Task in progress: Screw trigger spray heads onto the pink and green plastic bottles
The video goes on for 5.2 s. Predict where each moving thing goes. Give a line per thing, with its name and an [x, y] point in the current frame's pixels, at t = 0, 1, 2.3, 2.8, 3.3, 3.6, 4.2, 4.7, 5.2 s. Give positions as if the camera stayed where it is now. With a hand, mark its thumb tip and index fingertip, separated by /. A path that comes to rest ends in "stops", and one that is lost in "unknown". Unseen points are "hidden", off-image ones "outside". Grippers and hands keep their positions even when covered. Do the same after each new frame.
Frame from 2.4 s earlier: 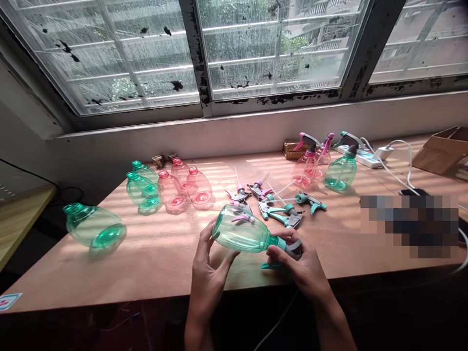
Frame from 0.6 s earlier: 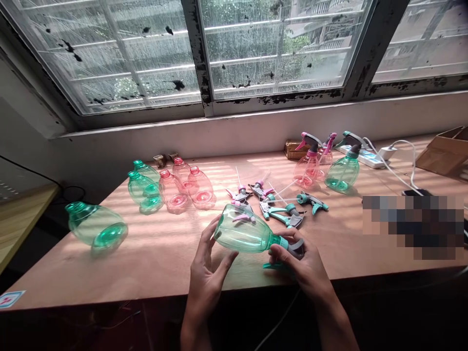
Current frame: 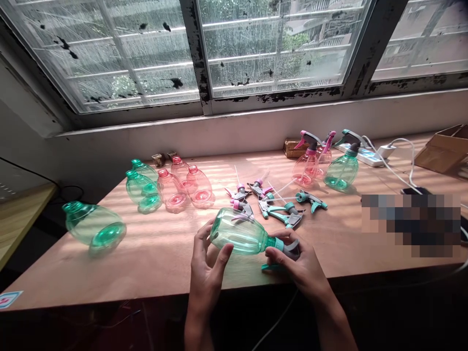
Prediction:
left hand: [228, 243]/[215, 225] [229, 244]/[215, 224] [236, 244]/[222, 221] [235, 248]/[215, 219] stops

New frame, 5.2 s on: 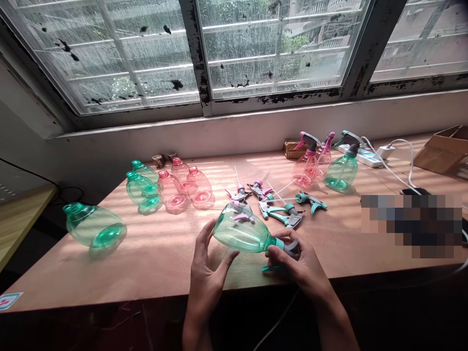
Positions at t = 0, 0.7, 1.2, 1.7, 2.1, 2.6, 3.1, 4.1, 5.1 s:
green plastic bottle: [241, 229] [242, 232] [237, 238] [247, 232] [245, 232] [243, 236] [241, 238] [224, 257] [331, 183]
teal and grey trigger spray head: [287, 251] [287, 251] [283, 256] [291, 252] [292, 251] [290, 253] [287, 256] [287, 256] [360, 155]
left hand: [233, 249]/[213, 221] [230, 245]/[220, 222] [228, 249]/[215, 228] [233, 250]/[220, 226] [238, 253]/[219, 224] [232, 248]/[220, 224] [230, 261]/[216, 225] [199, 260]/[196, 232] [283, 255]/[280, 236]
right hand: [269, 246]/[272, 241] [269, 246]/[271, 243] [265, 257]/[267, 243] [276, 242]/[268, 231] [271, 247]/[266, 233] [269, 252]/[265, 234] [274, 252]/[266, 236] [263, 254]/[254, 255] [318, 178]/[345, 171]

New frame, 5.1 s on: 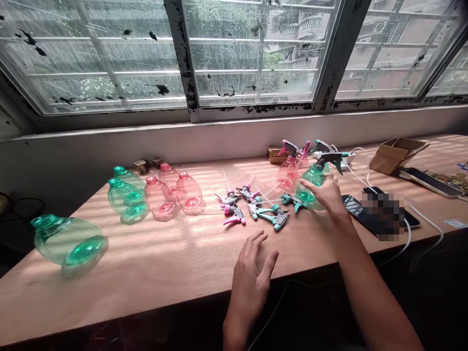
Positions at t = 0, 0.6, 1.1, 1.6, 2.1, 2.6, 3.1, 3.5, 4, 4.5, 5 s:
teal and grey trigger spray head: [331, 161] [319, 159] stops
green plastic bottle: [70, 242] [70, 242] [70, 242] [133, 240] [225, 239] [220, 237] [232, 250] [226, 248] [231, 250] [223, 247] [227, 250]
teal and grey trigger spray head: [273, 217] [273, 217] [273, 217] [273, 217] [272, 217] [323, 231] [325, 235] [326, 235] [286, 242] [278, 237] [283, 246]
right hand: [300, 181]/[321, 174] [291, 180]/[315, 177] [306, 210]/[309, 203] [270, 225]/[267, 214] [270, 223]/[270, 215] [354, 225]/[326, 226] [362, 226]/[327, 227] [361, 226]/[328, 227] [296, 220]/[284, 227] [261, 248]/[260, 231] [261, 254]/[258, 240]

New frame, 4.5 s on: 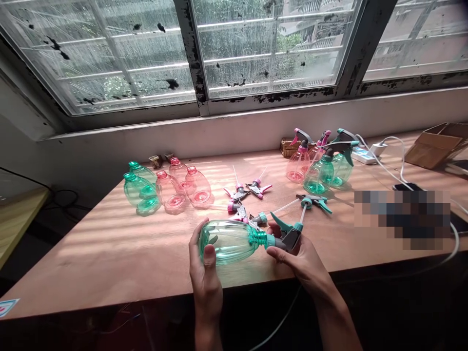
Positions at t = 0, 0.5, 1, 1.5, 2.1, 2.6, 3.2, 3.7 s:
green plastic bottle: [229, 243] [232, 246] [230, 247] [234, 241] [235, 237] [237, 233] stops
teal and grey trigger spray head: [287, 237] [292, 247] [290, 252] [290, 250] [287, 249] [295, 251] [298, 248] [294, 248]
left hand: [207, 241]/[206, 223] [212, 242]/[213, 224] [209, 242]/[209, 224] [211, 245]/[210, 223] [225, 241]/[210, 225] [225, 245]/[213, 225] [238, 244]/[217, 226] [225, 239]/[212, 224]
right hand: [268, 247]/[268, 229] [268, 254]/[266, 238] [263, 258]/[266, 242] [263, 253]/[264, 240] [262, 253]/[266, 243] [265, 252]/[270, 240] [268, 246]/[272, 237] [265, 247]/[268, 241]

